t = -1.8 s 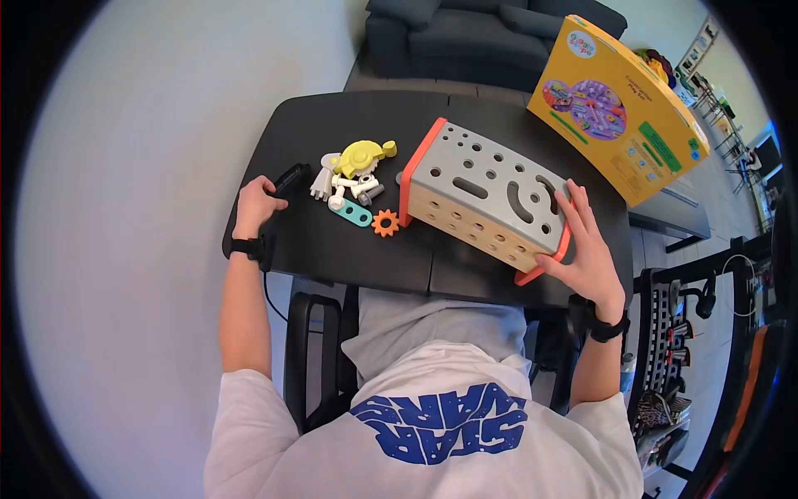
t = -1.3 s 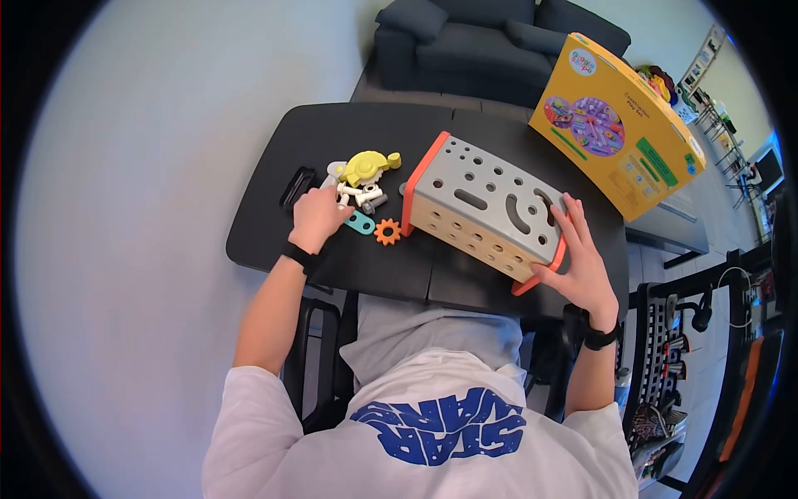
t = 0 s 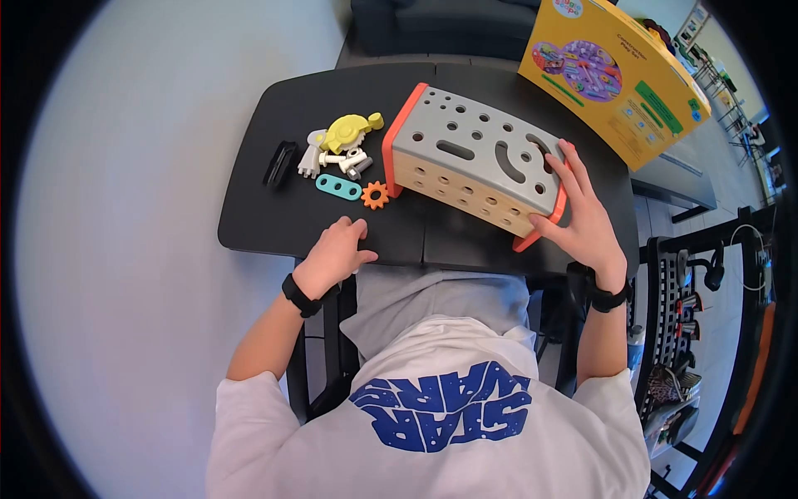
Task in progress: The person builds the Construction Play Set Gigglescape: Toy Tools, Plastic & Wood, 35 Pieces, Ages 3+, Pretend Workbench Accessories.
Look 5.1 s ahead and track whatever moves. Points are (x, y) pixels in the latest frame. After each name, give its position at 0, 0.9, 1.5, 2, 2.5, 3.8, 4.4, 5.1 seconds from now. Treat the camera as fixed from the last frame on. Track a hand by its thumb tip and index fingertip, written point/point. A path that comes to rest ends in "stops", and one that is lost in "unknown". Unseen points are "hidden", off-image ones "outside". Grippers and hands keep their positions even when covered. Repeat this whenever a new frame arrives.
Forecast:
white toy bolt: hidden (490, 172) (548, 173) (542, 188) (540, 181) hidden hidden hidden
left hand: (371, 252)/(359, 229) (504, 178)/(499, 154) (564, 181)/(556, 160) (540, 188)/(559, 186) (542, 169)/(558, 180) (559, 182)/(560, 175) (560, 188)/(557, 175) (563, 182)/(565, 175)

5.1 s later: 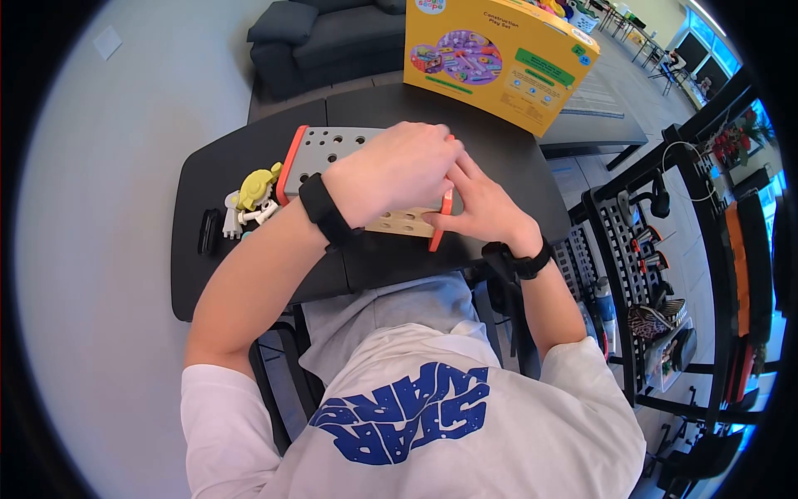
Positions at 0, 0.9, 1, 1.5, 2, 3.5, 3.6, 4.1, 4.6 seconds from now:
left hand: (441, 175)/(442, 167) (419, 186)/(422, 177) (418, 187)/(425, 184) (423, 181)/(428, 174) (442, 182)/(447, 175) (427, 183)/(425, 175) (423, 183)/(425, 176) (424, 174)/(425, 172) (433, 180)/(438, 177)

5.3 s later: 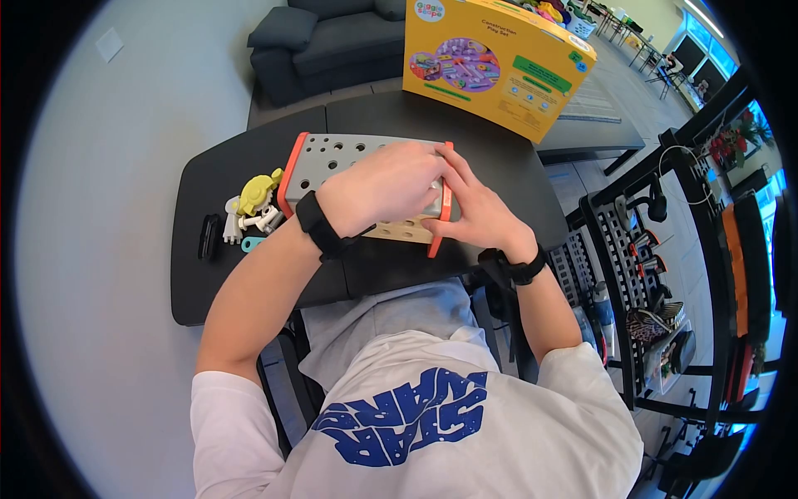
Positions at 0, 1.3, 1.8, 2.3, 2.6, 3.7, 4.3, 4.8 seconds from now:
gray toy bolt: hidden hidden (269, 224) (269, 224) (268, 226) (380, 258) (391, 230) (397, 214)
left hand: (425, 185)/(429, 182) (423, 189)/(421, 184) (413, 186)/(409, 173) (250, 170)/(247, 165) (259, 232)/(267, 222) (372, 278)/(372, 262) (313, 201)/(307, 183) (318, 202)/(308, 185)

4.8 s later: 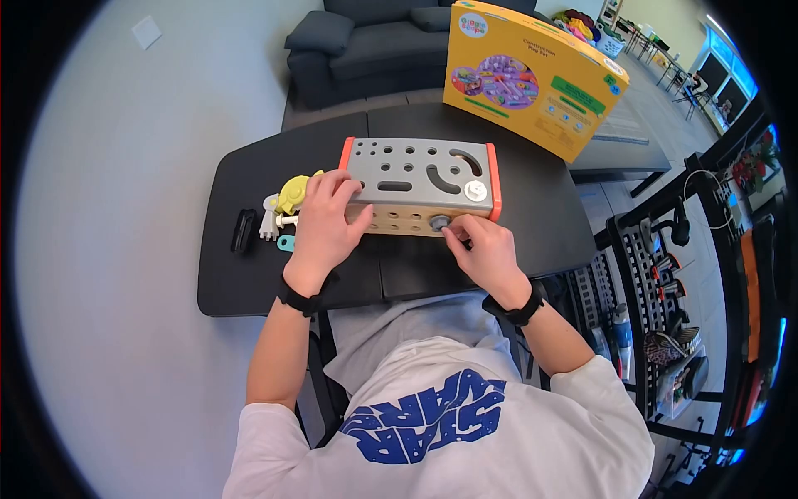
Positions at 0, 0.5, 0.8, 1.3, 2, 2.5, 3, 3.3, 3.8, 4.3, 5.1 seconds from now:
wooden toy toolbox with orange ends: (419, 187) (428, 187) (436, 196) (441, 191) (469, 195) (464, 201) (451, 204) stops
white toy bolt: (475, 190) (486, 176) (493, 168) (493, 155) (441, 129) (434, 155) (430, 176) stops
gray toy bolt: (440, 222) (459, 212) (476, 211) (482, 198) (458, 147) (419, 175) (418, 191) stops
gray toy nut: (334, 201) (334, 201) (334, 201) (334, 201) (334, 201) (334, 201) (334, 201) (347, 194) (371, 181) (414, 153) hidden
left hand: (365, 205)/(356, 187) (384, 230)/(374, 202) (388, 263)/(400, 226) (389, 242)/(403, 215) (415, 260)/(397, 238) (416, 270)/(398, 259) (362, 226)/(362, 214) (341, 208)/(345, 194) (378, 186)/(371, 176) (430, 160)/(410, 153) (409, 171)/(400, 171)
right hand: (447, 230)/(456, 225) (466, 216)/(488, 224) (488, 213)/(515, 213) (504, 198)/(500, 192) (518, 113)/(523, 109) (435, 117)/(442, 110) (408, 130)/(412, 123) (415, 130)/(416, 116) (430, 144)/(431, 132) (419, 146)/(418, 141) (470, 145)/(470, 139)

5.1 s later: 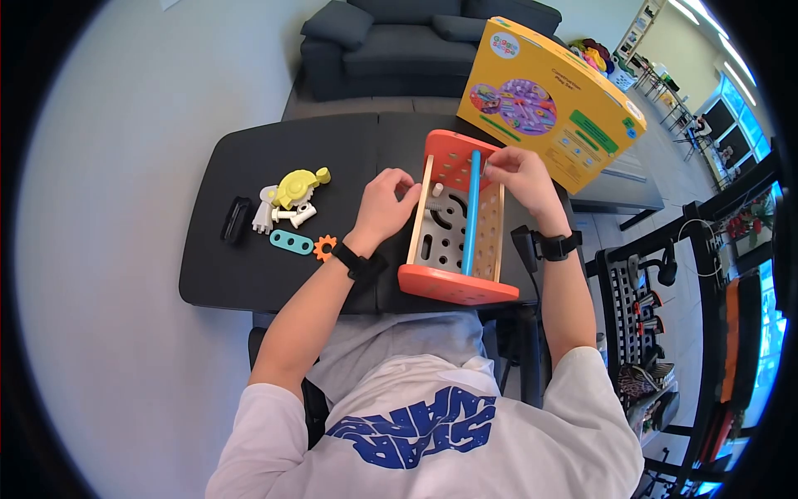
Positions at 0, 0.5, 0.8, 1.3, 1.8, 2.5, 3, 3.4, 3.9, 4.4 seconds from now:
left hand: (420, 184)/(411, 182) (412, 200)/(413, 194) (416, 196)/(416, 199) (419, 193)/(414, 206) (414, 198)/(416, 196) (415, 199)/(418, 194) (417, 201)/(419, 198) (418, 196)/(417, 194) (418, 196)/(419, 195) (415, 200)/(417, 202)
right hand: (486, 167)/(487, 161) (452, 208)/(455, 199) (447, 209)/(451, 202) (442, 208)/(447, 202) (440, 215)/(442, 207) (438, 207)/(439, 202) (437, 209)/(440, 204) (437, 196)/(442, 201) (434, 206)/(438, 206) (433, 206)/(437, 205)

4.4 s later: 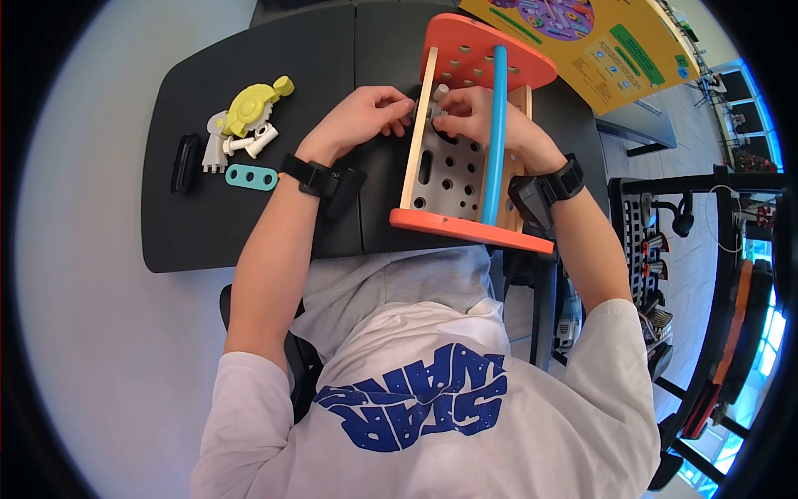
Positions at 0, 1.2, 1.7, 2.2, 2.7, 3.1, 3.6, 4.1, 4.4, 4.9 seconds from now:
wooden toy toolbox with orange ends: (474, 142) (474, 142) (474, 142) (474, 142) (474, 142) (481, 136) (434, 127) (420, 120) (421, 120) (440, 104)
white toy bolt: (440, 92) (440, 92) (440, 92) (440, 92) (440, 92) (447, 88) (458, 132) (469, 113) (470, 117) (492, 76)
gray toy bolt: (424, 110) (415, 110) (417, 112) (415, 110) (435, 116) (431, 108) (436, 95) (443, 91) (445, 92) (482, 45)
gray toy nut: (433, 112) (431, 113) (431, 113) (430, 112) (429, 115) (434, 110) (436, 90) (441, 89) (445, 90) hidden
left hand: (410, 107)/(412, 109) (409, 98)/(411, 96) (411, 105)/(417, 104) (410, 101)/(414, 94) (398, 166)/(413, 124) (386, 213)/(419, 149) (300, 81)/(307, 78) (301, 70)/(326, 100) (318, 76)/(336, 83) (302, 52)/(324, 51)
right hand: (435, 115)/(439, 114) (428, 110)/(433, 110) (428, 106)/(432, 108) (428, 112)/(432, 117) (486, 93)/(480, 76) (538, 58)/(538, 42) (554, 86)/(534, 95) (533, 90)/(501, 87) (529, 95)/(500, 90) (563, 79)/(528, 78)

